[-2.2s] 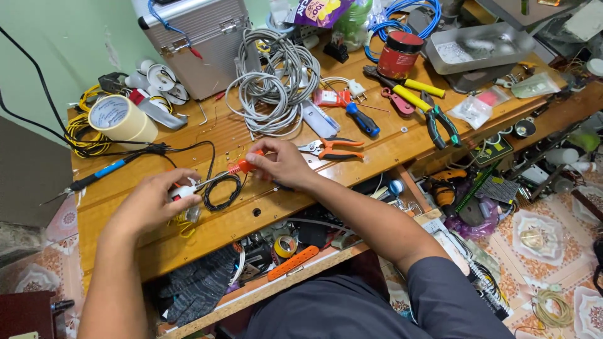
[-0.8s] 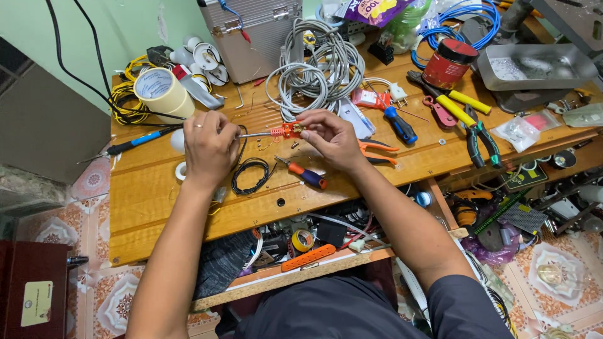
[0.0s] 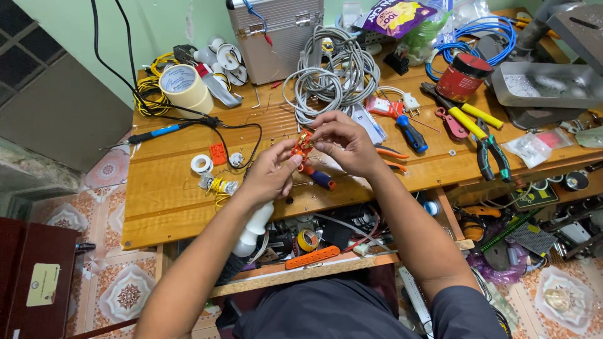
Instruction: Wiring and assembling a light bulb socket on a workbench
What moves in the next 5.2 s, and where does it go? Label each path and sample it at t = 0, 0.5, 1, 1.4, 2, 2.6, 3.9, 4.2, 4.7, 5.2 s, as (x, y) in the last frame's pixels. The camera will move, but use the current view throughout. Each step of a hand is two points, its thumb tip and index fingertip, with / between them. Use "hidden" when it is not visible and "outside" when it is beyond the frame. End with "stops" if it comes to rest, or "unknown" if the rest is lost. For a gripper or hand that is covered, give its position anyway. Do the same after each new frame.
orange socket wired to a white bulb holder with bulb: (301, 148) (294, 153) (289, 155) (288, 154) (289, 155) (289, 158) (262, 142) (260, 160) (209, 157) (191, 152)
left hand: (299, 156)/(301, 143) (296, 161)/(302, 150) (297, 164)/(299, 155) (296, 161)/(297, 153) (296, 161)/(294, 156) (297, 161)/(297, 157) (265, 148)/(265, 135) (261, 167)/(251, 151) (216, 166)/(204, 150) (198, 161)/(183, 145)
right hand: (315, 144)/(312, 138) (306, 154)/(302, 151) (303, 156)/(299, 148) (301, 154)/(300, 148) (301, 154)/(302, 149) (303, 154)/(303, 140) (390, 80)/(390, 74) (411, 91)/(414, 87) (317, 120)/(317, 110) (335, 112)/(327, 104)

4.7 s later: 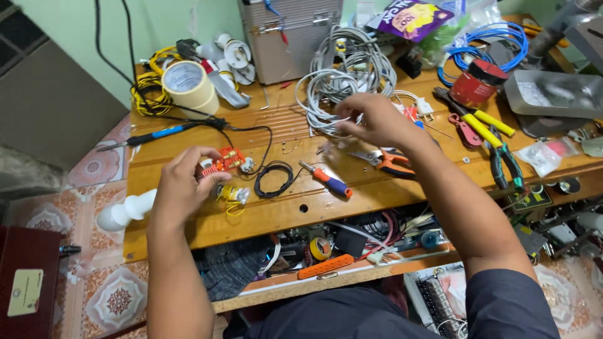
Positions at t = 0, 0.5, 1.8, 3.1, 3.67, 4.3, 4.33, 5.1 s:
orange socket wired to a white bulb holder with bulb: (223, 163) (202, 158) (198, 152) (267, 171) (272, 169) (255, 137) (250, 132) (179, 140)
orange plastic socket cover: (229, 153) (229, 153) (225, 158) (271, 169) (277, 168) (257, 134) (252, 129) (175, 135)
light grey cable coil: (329, 98) (325, 102) (329, 116) stops
darker grey cable bundle: (360, 62) (354, 64) (354, 84) stops
left hand: (231, 174)/(218, 156) (210, 167)/(194, 150) (203, 163)/(189, 147) (270, 180)/(263, 151) (274, 177)/(270, 157) (256, 150)/(255, 130) (251, 146)/(251, 126) (178, 145)/(187, 144)
right hand: (338, 125)/(338, 115) (351, 116)/(343, 107) (227, 172)/(222, 151) (276, 179)/(272, 165) (276, 177)/(273, 162) (265, 136)/(259, 108) (260, 131)/(256, 105) (256, 183)/(257, 177)

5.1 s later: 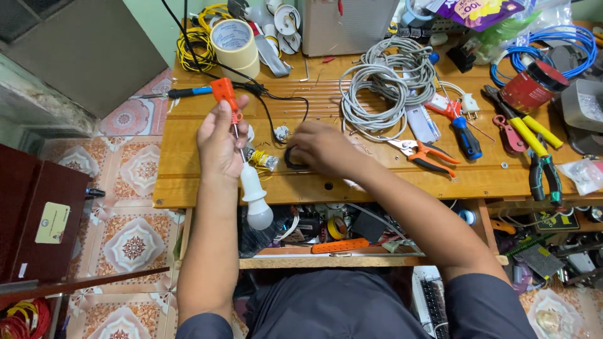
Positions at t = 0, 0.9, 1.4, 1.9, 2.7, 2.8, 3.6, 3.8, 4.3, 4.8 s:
orange socket wired to a white bulb holder with bulb: (226, 97) (249, 104) (258, 109) (294, 123) (327, 144) stops
orange plastic socket cover: (223, 91) (248, 100) (258, 105) (295, 120) (329, 141) stops
left hand: (225, 102)/(232, 103) (252, 111)/(248, 104) (264, 117)/(258, 112) (295, 131)/(291, 125) (327, 154)/(322, 144) (328, 154)/(323, 145) (331, 158)/(325, 149) stops
right hand: (291, 153)/(293, 147) (261, 136)/(267, 136) (283, 136)/(279, 123) (326, 133)/(322, 127) (334, 152)/(334, 150) stops

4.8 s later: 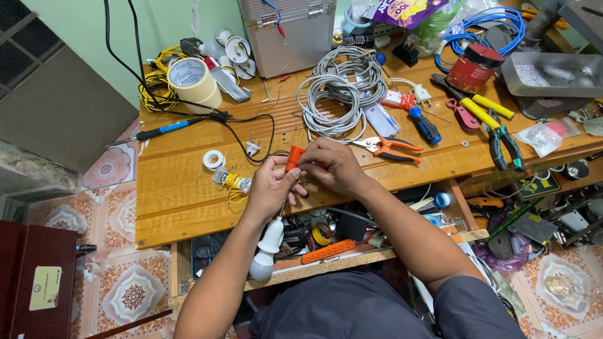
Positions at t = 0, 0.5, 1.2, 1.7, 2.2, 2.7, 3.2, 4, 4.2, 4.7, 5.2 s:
orange socket wired to a white bulb holder with bulb: (295, 159) (295, 159) (269, 148) (226, 140) (226, 140) (225, 138) (224, 138) (262, 148) stops
orange plastic socket cover: (296, 156) (296, 156) (269, 144) (224, 135) (224, 135) (223, 134) (221, 134) (261, 143) stops
left hand: (298, 168)/(294, 162) (299, 167)/(296, 163) (267, 154)/(271, 151) (228, 146)/(231, 145) (228, 145)/(231, 144) (227, 144)/(232, 143) (223, 144)/(230, 142) (257, 154)/(258, 141) (260, 154)/(261, 141) stops
right hand: (299, 165)/(297, 161) (301, 165)/(297, 160) (317, 144)/(314, 136) (304, 183)/(306, 178) (308, 125)/(305, 121) (304, 121)/(303, 121) (290, 122)/(296, 117) (261, 144)/(261, 146) (264, 144)/(263, 147) (264, 144)/(264, 146) (268, 142)/(268, 145)

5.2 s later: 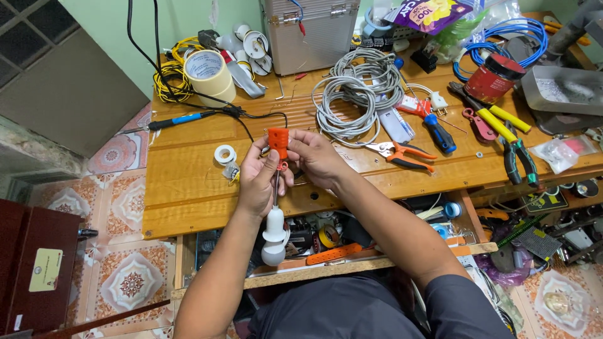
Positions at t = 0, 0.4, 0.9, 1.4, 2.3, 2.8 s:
left hand: (275, 150)/(276, 139) (274, 148)/(275, 139) (275, 150)/(276, 144) (278, 152)/(274, 142) (279, 149)/(276, 140) (291, 158)/(281, 141)
right hand: (282, 138)/(282, 141) (288, 136)/(281, 139) (286, 138)/(282, 142) (288, 140)/(278, 143) (288, 145)/(280, 142) (296, 144)/(286, 149)

